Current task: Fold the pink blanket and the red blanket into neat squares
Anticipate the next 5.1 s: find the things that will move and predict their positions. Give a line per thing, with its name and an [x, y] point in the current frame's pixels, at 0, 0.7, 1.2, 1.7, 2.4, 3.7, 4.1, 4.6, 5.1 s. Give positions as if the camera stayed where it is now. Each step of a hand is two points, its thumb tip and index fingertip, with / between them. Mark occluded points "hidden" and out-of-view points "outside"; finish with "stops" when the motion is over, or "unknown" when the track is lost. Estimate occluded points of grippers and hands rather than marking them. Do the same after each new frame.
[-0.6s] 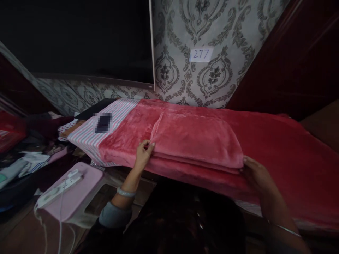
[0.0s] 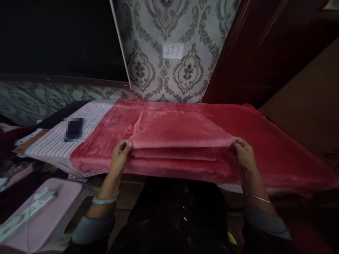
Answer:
pink fleece blanket: [175, 132] [175, 137] [173, 134] [172, 133] [176, 135] [172, 134] [173, 133] [171, 142] [171, 142]
left hand: [134, 144]/[131, 146] [134, 144]/[130, 144] [135, 158]/[134, 158] [138, 152]/[135, 155] [131, 153]/[129, 153] [138, 140]/[133, 137] [140, 137]/[135, 130] [130, 131]/[130, 130] [159, 117]/[154, 115]
right hand: [226, 144]/[227, 145] [219, 150]/[222, 150] [212, 156]/[215, 161] [211, 155]/[218, 159] [222, 153]/[221, 153] [211, 164]/[204, 164] [194, 153]/[189, 155] [194, 150]/[195, 147] [191, 150]/[194, 145]

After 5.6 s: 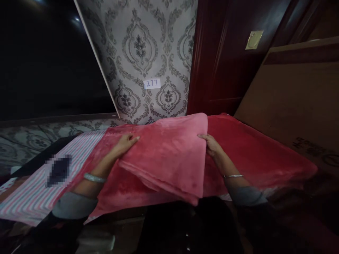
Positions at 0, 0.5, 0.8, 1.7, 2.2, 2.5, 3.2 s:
pink fleece blanket: [168, 154] [174, 161] [176, 164] [174, 160] [176, 162] stops
left hand: [141, 140]/[134, 144] [171, 140]/[168, 133] [178, 149]/[175, 140] [167, 135]/[165, 130] [175, 135]/[174, 130] [170, 135]/[165, 130] [168, 143]/[167, 137]
right hand: [195, 138]/[195, 136] [185, 138]/[188, 129] [181, 149]/[182, 141] [185, 133]/[184, 126] [184, 139]/[184, 133] [184, 139]/[184, 133] [173, 136]/[172, 130]

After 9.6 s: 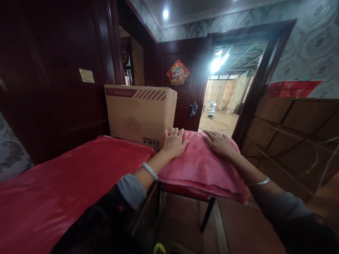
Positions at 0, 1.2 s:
left hand: [190, 140]/[186, 130] [150, 170]/[151, 154]
right hand: [203, 136]/[200, 131] [194, 166]/[187, 158]

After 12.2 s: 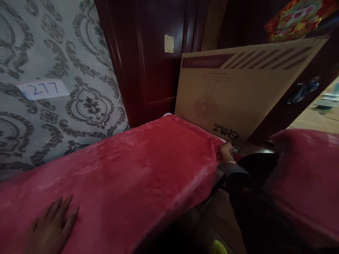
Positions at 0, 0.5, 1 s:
red fleece blanket: hidden [113, 181] [102, 198]

